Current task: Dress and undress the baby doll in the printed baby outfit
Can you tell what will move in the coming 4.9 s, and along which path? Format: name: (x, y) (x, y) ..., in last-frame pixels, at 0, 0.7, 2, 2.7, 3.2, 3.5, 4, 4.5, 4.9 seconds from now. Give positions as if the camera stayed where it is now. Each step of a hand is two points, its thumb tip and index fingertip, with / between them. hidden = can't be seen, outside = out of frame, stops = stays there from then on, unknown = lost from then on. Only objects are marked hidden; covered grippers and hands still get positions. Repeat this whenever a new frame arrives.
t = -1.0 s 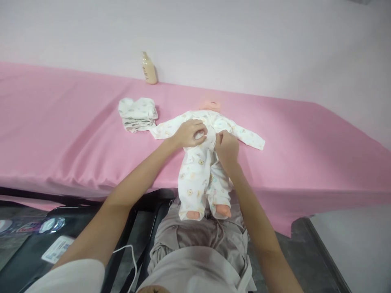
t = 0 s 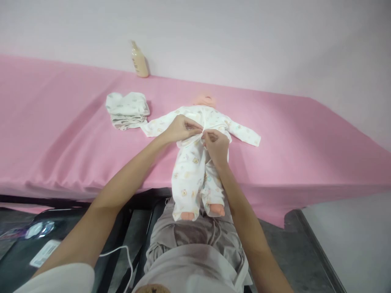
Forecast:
printed baby pants: (197, 179) (197, 179) (197, 179) (197, 179) (200, 169) (201, 174) (207, 171) (203, 172) (204, 174)
left hand: (201, 132)/(203, 131) (202, 131)/(197, 130) (193, 141)/(194, 136) (201, 133)/(203, 133) (182, 151)/(183, 144) (182, 142)/(185, 139) (183, 145)/(179, 152) (184, 141)/(178, 129) (198, 156)/(200, 149)
right hand: (205, 132)/(203, 135) (201, 133)/(201, 137) (201, 140)/(199, 131) (225, 147)/(216, 142) (180, 210)/(191, 186) (187, 211)/(188, 203) (212, 205)/(204, 202) (204, 204)/(197, 199) (189, 208)/(193, 201)

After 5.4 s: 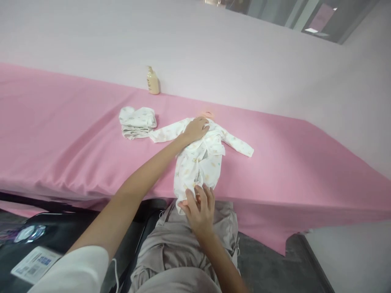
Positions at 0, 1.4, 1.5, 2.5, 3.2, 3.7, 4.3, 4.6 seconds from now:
left hand: (208, 126)/(209, 124) (202, 118)/(204, 116) (202, 118)/(203, 115) (202, 120)/(201, 118) (200, 125)/(201, 128) (202, 127)/(201, 129) (202, 128)/(203, 126) (202, 128)/(201, 130)
right hand: (181, 201)/(187, 191) (204, 118)/(202, 119) (204, 118)/(202, 119) (206, 126)/(202, 124) (207, 129)/(207, 124) (207, 128)/(206, 127) (208, 129)/(205, 128) (206, 132)/(202, 129)

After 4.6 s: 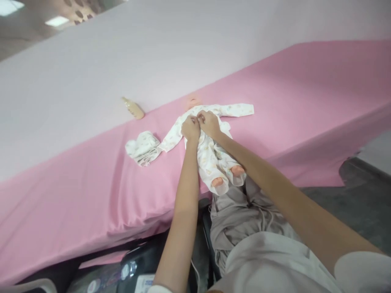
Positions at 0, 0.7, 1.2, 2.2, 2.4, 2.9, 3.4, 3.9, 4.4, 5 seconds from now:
left hand: (196, 117)/(196, 120) (200, 123)/(200, 125) (202, 125)/(202, 128) (200, 122)/(200, 125) (201, 122)/(201, 124) (201, 124)/(202, 128) (201, 122)/(203, 126) (204, 126)/(205, 125) (196, 127)/(196, 121) (178, 127)/(174, 120)
right hand: (202, 118)/(197, 118) (204, 123)/(200, 125) (205, 128)/(200, 126) (205, 122)/(201, 119) (205, 123)/(199, 117) (208, 125)/(202, 120) (207, 123)/(201, 119) (204, 121)/(200, 117) (204, 124)/(202, 117) (232, 107)/(227, 103)

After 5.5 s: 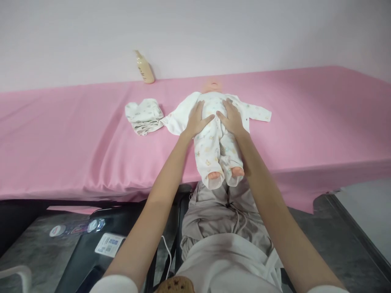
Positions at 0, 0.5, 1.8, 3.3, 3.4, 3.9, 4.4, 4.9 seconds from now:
printed baby pants: (218, 145) (217, 144) (222, 155) (228, 169) (227, 170) (225, 169) (224, 177) (225, 267)
left hand: (215, 116)/(206, 102) (213, 115)/(206, 105) (226, 156)/(212, 140) (230, 182)/(219, 165) (227, 180)/(220, 171) (213, 167)/(212, 174) (212, 178)/(212, 175) (223, 261)/(218, 223)
right hand: (216, 113)/(222, 101) (216, 113)/(221, 109) (227, 138)/(226, 136) (236, 170)/(232, 160) (236, 171)/(233, 162) (237, 166)/(235, 160) (235, 183)/(229, 168) (260, 226)/(247, 205)

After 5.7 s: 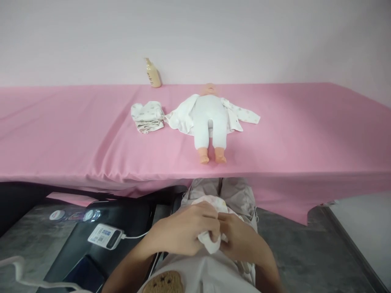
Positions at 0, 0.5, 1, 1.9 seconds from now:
printed baby pants: (211, 236) (219, 211) (241, 231) (247, 205)
left hand: (206, 233)/(211, 243) (199, 196)/(189, 198) (203, 209)/(206, 197) (247, 232)/(261, 225)
right hand: (218, 234)/(213, 239) (243, 202)/(252, 214) (284, 245)/(298, 261) (255, 228)/(257, 214)

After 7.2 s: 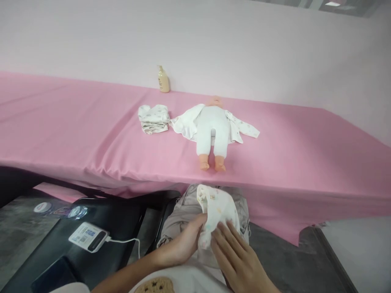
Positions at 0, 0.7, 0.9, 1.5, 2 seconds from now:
printed baby pants: (217, 212) (161, 148) (156, 145) (154, 143) (142, 144)
right hand: (224, 258)/(212, 245) (229, 232)/(223, 225) (240, 230)/(249, 226) (245, 235)/(254, 229) (246, 233)/(238, 226)

